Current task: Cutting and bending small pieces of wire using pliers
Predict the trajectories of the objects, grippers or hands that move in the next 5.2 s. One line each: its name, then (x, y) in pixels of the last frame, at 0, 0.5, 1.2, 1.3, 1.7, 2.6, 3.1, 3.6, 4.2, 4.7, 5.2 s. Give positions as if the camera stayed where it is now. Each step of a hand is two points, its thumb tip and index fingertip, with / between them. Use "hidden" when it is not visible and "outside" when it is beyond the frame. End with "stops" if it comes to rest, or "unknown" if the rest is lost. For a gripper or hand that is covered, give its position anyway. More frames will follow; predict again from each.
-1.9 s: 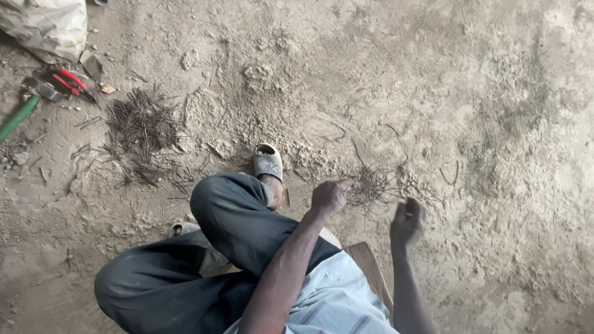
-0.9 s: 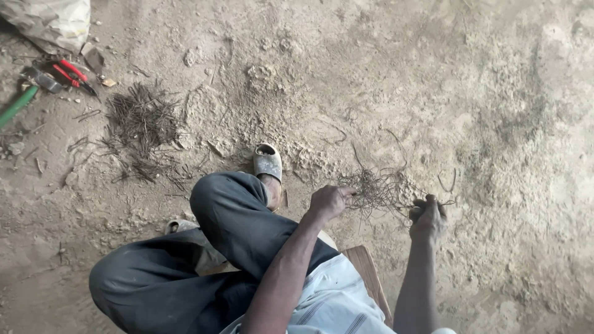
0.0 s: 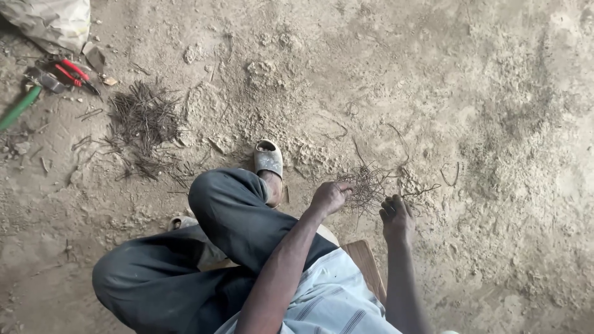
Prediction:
tangled bundle of thin wire: (366, 186) (365, 185) (363, 180) (364, 180) (365, 180) (369, 189) (365, 199) (404, 195) (402, 218) (400, 220) (386, 194)
short strand of wire: (408, 195) (411, 202) (417, 197) (414, 198) (409, 202) (405, 206) (430, 217) (459, 231) hidden hidden hidden
left hand: (349, 194)/(351, 192) (347, 192)/(355, 190) (355, 194)/(359, 192) (354, 195)/(358, 193) (354, 195)/(357, 195) (354, 192)/(358, 190) (354, 193)/(357, 195) (346, 182)/(348, 181) (347, 173)/(348, 172) (328, 176)/(331, 178) (327, 179)/(331, 182)
right hand: (386, 207)/(393, 194) (403, 202)/(407, 200) (404, 201)/(407, 195) (398, 200)/(400, 196) (394, 202)/(395, 200) (400, 215)/(398, 211) (398, 214)/(393, 213) (486, 226)/(493, 222) (493, 231)/(481, 222) (478, 210)/(474, 203) (399, 216)/(396, 212)

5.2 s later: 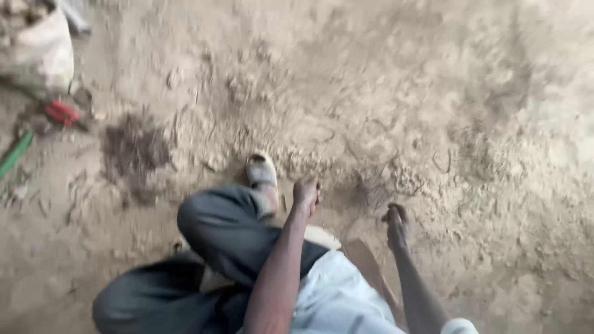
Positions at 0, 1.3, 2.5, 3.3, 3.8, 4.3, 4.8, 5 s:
tangled bundle of thin wire: (373, 186) (347, 173) stops
short strand of wire: hidden (386, 184) (386, 185) (361, 185) (362, 185) (381, 189) (394, 186) (394, 186)
left hand: (315, 178)/(319, 180) (358, 193)/(357, 186) (357, 208)/(360, 201) (363, 191)/(367, 183) (362, 187)/(368, 182) (370, 202)/(375, 193) (381, 204)/(388, 193) (383, 205)/(389, 195)
right hand: (392, 206)/(388, 202) (415, 159)/(408, 158) (418, 146)/(414, 141) (386, 165)/(387, 164) (387, 162)/(386, 157) (404, 152)/(403, 151) (453, 141)/(444, 137) (451, 143)/(443, 141)

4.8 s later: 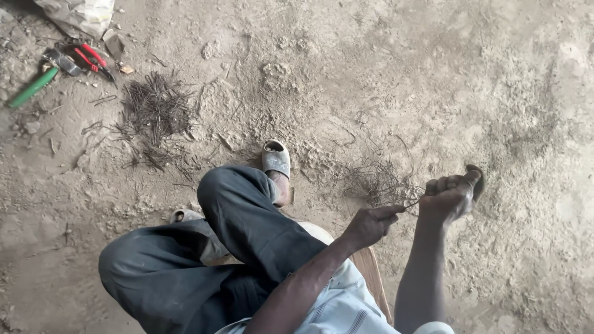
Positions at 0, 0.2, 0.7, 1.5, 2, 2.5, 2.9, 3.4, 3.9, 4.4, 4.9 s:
short strand of wire: (413, 204) (413, 204) (425, 200) (416, 190) (426, 193) (422, 197) (427, 195) (427, 198) (430, 195) (435, 198) (424, 198)
left hand: (395, 220)/(405, 210) (396, 221)/(403, 212) (375, 215)/(390, 204) (375, 210)/(381, 207) (380, 215)/(391, 213) (379, 218)/(390, 215) (378, 216)/(389, 212) (378, 219)/(388, 216) (382, 222)/(392, 219) (379, 218)/(389, 216) (380, 216)/(385, 215)
right hand: (482, 174)/(474, 167) (481, 174)/(473, 171) (514, 188)/(514, 177) (438, 179)/(429, 173) (453, 180)/(448, 175) (455, 178)/(454, 170) (459, 181)/(463, 173) (464, 180)/(463, 163) (467, 172)/(468, 168) (503, 174)/(483, 177) (485, 174)/(468, 176)

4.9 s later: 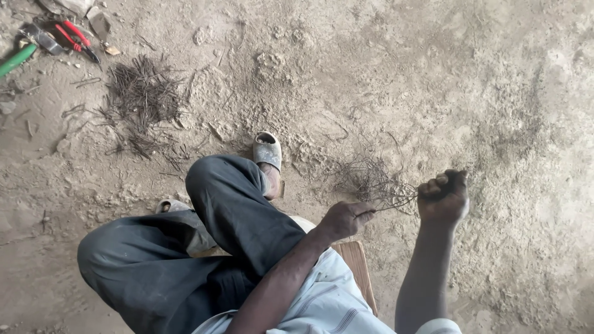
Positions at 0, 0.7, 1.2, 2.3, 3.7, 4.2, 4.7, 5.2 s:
tangled bundle of thin wire: (365, 177) (365, 177) (365, 177) (365, 177) (365, 177) (368, 170) (369, 184) (376, 184)
short strand of wire: (415, 197) (414, 208) (422, 209) (415, 195) hidden hidden hidden hidden
left hand: (371, 214)/(377, 213) (399, 214)/(412, 211) (405, 219)/(418, 211) (359, 204)/(372, 202) (314, 143)/(310, 139) (327, 164)/(326, 159) (322, 175)/(320, 168) (322, 177)/(321, 171)
right hand: (472, 174)/(457, 176) (479, 178)/(464, 178) (479, 174)/(472, 172) (499, 166)/(478, 159) (342, 161)/(347, 157) (392, 168)/(393, 164) (391, 207)/(394, 202) (383, 199)/(382, 195)

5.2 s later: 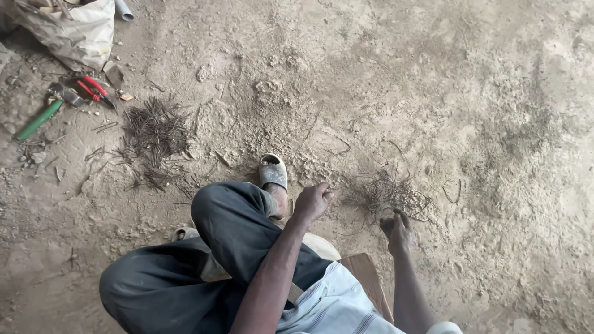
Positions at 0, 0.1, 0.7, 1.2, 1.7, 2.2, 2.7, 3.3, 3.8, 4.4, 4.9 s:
tangled bundle of thin wire: (390, 197) (390, 195) (389, 200) (394, 198) (391, 197) (391, 193) (390, 193) (383, 191) stops
left hand: (331, 196)/(330, 189) (332, 196)/(331, 189) (333, 197)/(332, 189) (337, 197)/(337, 190) (345, 191)/(346, 181) (357, 178)/(349, 168) (359, 185)/(360, 175) (346, 169)/(347, 167) (338, 179)/(332, 186) (327, 195)/(309, 202) (335, 207)/(318, 216)
right hand: (398, 212)/(397, 208) (400, 212)/(400, 207) (422, 224)/(422, 219) (462, 226)/(463, 221) (435, 225)/(433, 219) (405, 239)/(400, 234) (399, 247)/(389, 246) (397, 225)/(394, 224) (391, 226)/(390, 226) (397, 233)/(400, 228) (428, 226)/(431, 237)

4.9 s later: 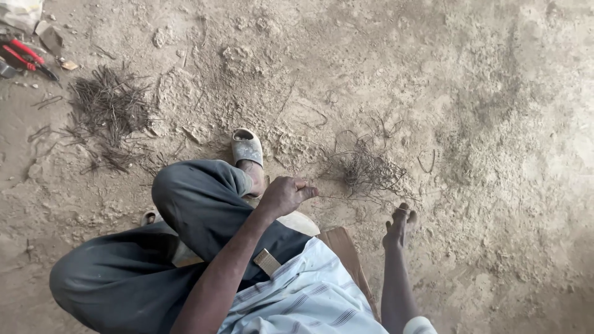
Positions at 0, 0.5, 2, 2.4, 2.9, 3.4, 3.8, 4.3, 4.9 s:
long kinked strand of wire: (371, 199) (380, 189) (438, 201) (421, 200) (409, 202) (408, 193) (404, 190) (399, 199) (398, 218)
left hand: (317, 191)/(300, 201) (311, 186)/(300, 194) (289, 197)/(263, 203) (288, 231)/(263, 239) (267, 224)/(242, 231) (253, 212)/(228, 220) (218, 180)/(201, 181) (200, 156)/(191, 156) (224, 164)/(217, 166)
right hand: (407, 201)/(409, 210) (430, 207)/(429, 195) (449, 200)/(447, 189) (444, 191)/(444, 184) (441, 192)/(439, 184) (431, 191)/(433, 182) (420, 193)/(418, 185) (412, 199)/(409, 190) (428, 200)/(418, 203)

